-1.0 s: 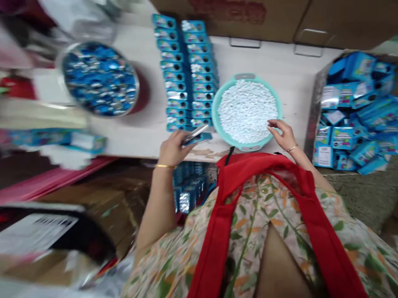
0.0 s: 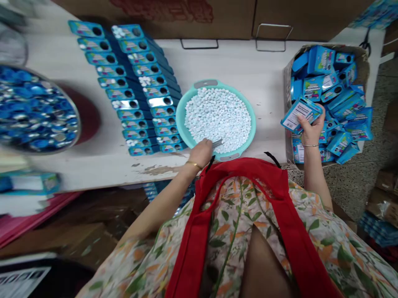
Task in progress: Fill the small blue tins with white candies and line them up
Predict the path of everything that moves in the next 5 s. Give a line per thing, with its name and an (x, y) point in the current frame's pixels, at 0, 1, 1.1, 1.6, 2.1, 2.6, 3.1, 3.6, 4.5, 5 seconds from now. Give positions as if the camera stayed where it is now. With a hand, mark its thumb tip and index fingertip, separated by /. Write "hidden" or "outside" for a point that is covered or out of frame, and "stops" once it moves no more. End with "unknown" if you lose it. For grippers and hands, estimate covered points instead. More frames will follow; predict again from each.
narrow metal scoop: (216, 143) (218, 126) (217, 127) (224, 126) (209, 122) (227, 120) (222, 127) (218, 119) (218, 126) (214, 125)
small blue tin: (302, 115) (256, 126) (251, 127) (237, 131) (245, 130) (248, 132) (235, 130) (236, 128) (242, 129) (237, 129)
left hand: (212, 149)/(213, 149) (220, 130)/(220, 123) (217, 132)/(218, 124) (217, 132)/(223, 124) (199, 127)/(204, 125) (226, 124)/(229, 117) (209, 135)/(215, 129) (206, 128)/(211, 121) (213, 132)/(216, 124) (218, 134)/(224, 118)
right hand: (298, 117)/(306, 103) (249, 141)/(258, 114) (245, 140)/(252, 114) (234, 141)/(236, 119) (238, 143)/(244, 120) (243, 146)/(248, 121) (232, 141)/(233, 118) (232, 140)/(235, 117) (237, 140)/(242, 117) (231, 141)/(233, 119)

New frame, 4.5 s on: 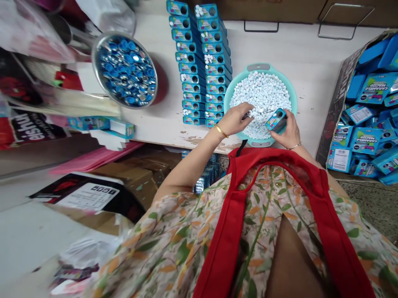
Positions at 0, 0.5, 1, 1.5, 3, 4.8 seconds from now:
narrow metal scoop: (256, 113) (252, 112) (248, 110) (262, 113) (222, 130) hidden
small blue tin: (277, 121) (273, 120) (273, 119) (275, 123) (212, 145) (211, 128)
left hand: (251, 118)/(255, 111) (259, 119)/(267, 105) (240, 114)/(243, 112) (261, 117)/(262, 110) (218, 141)/(218, 131) (263, 115)/(269, 107)
right hand: (269, 131)/(280, 109) (263, 130)/(271, 110) (263, 129)/(273, 111) (267, 137)/(276, 115) (253, 141)/(251, 124) unknown

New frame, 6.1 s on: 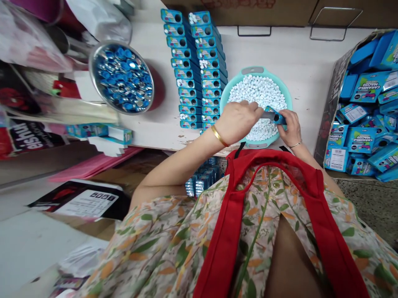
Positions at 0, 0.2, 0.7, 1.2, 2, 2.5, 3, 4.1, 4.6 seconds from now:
narrow metal scoop: (266, 115) (243, 104) (264, 116) (258, 115) (262, 116) (245, 105) (261, 112) (263, 117) (255, 119)
small blue tin: (275, 116) (283, 115) (298, 113) (279, 115) (272, 117) (283, 114) hidden (273, 117) (282, 116)
left hand: (256, 113)/(257, 115) (241, 105)/(243, 106) (260, 122)/(265, 117) (250, 120)/(253, 114) (257, 117)/(257, 121) (237, 106)/(241, 106) (260, 117)/(263, 114) (254, 115)/(256, 120) (249, 123)/(253, 121)
right hand: (276, 123)/(276, 114) (283, 123)/(286, 113) (293, 122)/(304, 111) (280, 125)/(281, 113) (272, 125)/(272, 115) (282, 123)/(286, 111) unknown

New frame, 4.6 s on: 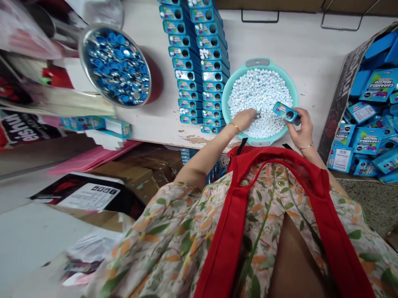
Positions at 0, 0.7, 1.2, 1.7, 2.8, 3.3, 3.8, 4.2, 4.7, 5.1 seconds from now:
narrow metal scoop: (257, 114) (260, 110) (261, 114) (262, 117) (272, 104) (257, 24) (235, 13) (263, 107) (279, 107) (284, 107)
teal basin of white candies: (260, 102) (260, 102) (260, 102) (260, 102) (260, 102) (259, 110) (279, 105) (290, 100) stops
small blue tin: (287, 113) (287, 111) (276, 114) (294, 111) (280, 115) (254, 36) (238, 24) (237, 18) stops
small blue tin: outside outside outside outside outside outside outside outside (387, 57) (391, 82)
left hand: (251, 119)/(255, 116) (252, 117)/(255, 110) (262, 115)/(265, 117) (258, 119)/(261, 116) (262, 112)/(267, 98) (246, 47)/(248, 33) (237, 34)/(230, 8) (256, 112)/(258, 108) (277, 110)/(280, 108) (282, 109)/(285, 104)
right hand: (285, 122)/(289, 110) (285, 119)/(289, 108) (275, 121)/(275, 110) (290, 119)/(297, 107) (275, 120)/(278, 108) (287, 94)/(291, 90) (306, 109)/(306, 106) (394, 52)/outside (362, 64)/(395, 57) (360, 94)/outside

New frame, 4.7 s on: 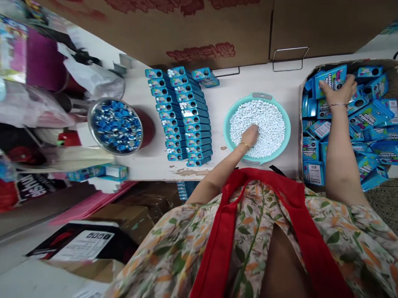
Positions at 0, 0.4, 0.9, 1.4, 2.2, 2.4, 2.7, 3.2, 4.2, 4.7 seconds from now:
narrow metal scoop: (258, 129) (262, 128) (255, 133) (248, 129) (238, 123) (238, 120) (229, 118) (256, 129) (262, 134) (250, 123)
teal basin of white candies: (257, 127) (257, 127) (257, 127) (257, 127) (264, 125) (265, 125) (258, 124) stops
small blue tin: (330, 80) (326, 106) (278, 132) (267, 136) (284, 133) (287, 132) (289, 130) (290, 135) (269, 136) (274, 134)
left hand: (256, 133)/(259, 130) (260, 131)/(263, 126) (245, 136)/(249, 129) (253, 137)/(257, 136) (236, 133)/(231, 133) (236, 130)/(232, 129) (229, 128)/(226, 124) (254, 133)/(257, 130) (251, 137)/(259, 132) (239, 127)/(243, 125)
right hand: (317, 86)/(341, 77) (313, 114)/(339, 96) (278, 138)/(282, 127) (270, 140)/(265, 130) (280, 141)/(289, 129) (282, 140)/(291, 128) (283, 139)/(294, 126) (284, 141)/(295, 129) (269, 140)/(267, 130) (274, 140)/(276, 130)

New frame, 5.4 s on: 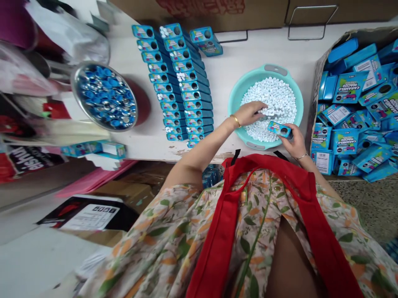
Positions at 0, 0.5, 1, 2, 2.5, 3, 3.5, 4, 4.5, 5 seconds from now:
narrow metal scoop: (269, 111) (269, 115) (250, 107) (255, 110) (256, 111) (263, 117) (269, 121) (262, 105) (209, 51) (247, 125)
small blue tin: (280, 130) (276, 121) (284, 120) (280, 121) (289, 119) (287, 115) (273, 121) (268, 112) (212, 61) (210, 56)
small blue tin: (345, 139) (345, 139) (345, 139) (345, 139) (345, 139) (345, 139) (345, 139) (349, 134) (353, 129) (305, 134)
left hand: (263, 116)/(267, 109) (257, 118)/(263, 115) (245, 109)/(247, 108) (266, 118)/(267, 121) (252, 115)/(254, 113) (254, 121)/(256, 117) (257, 121)/(258, 123) (255, 115)/(257, 105) (216, 68)/(206, 58) (241, 127)/(242, 125)
right hand: (278, 136)/(283, 125) (275, 126)/(276, 116) (282, 127)/(286, 116) (274, 125)/(276, 113) (285, 125)/(290, 114) (284, 122)/(289, 111) (271, 125)/(271, 114) (309, 126)/(325, 114) (327, 138)/(372, 121) (322, 129)/(306, 119)

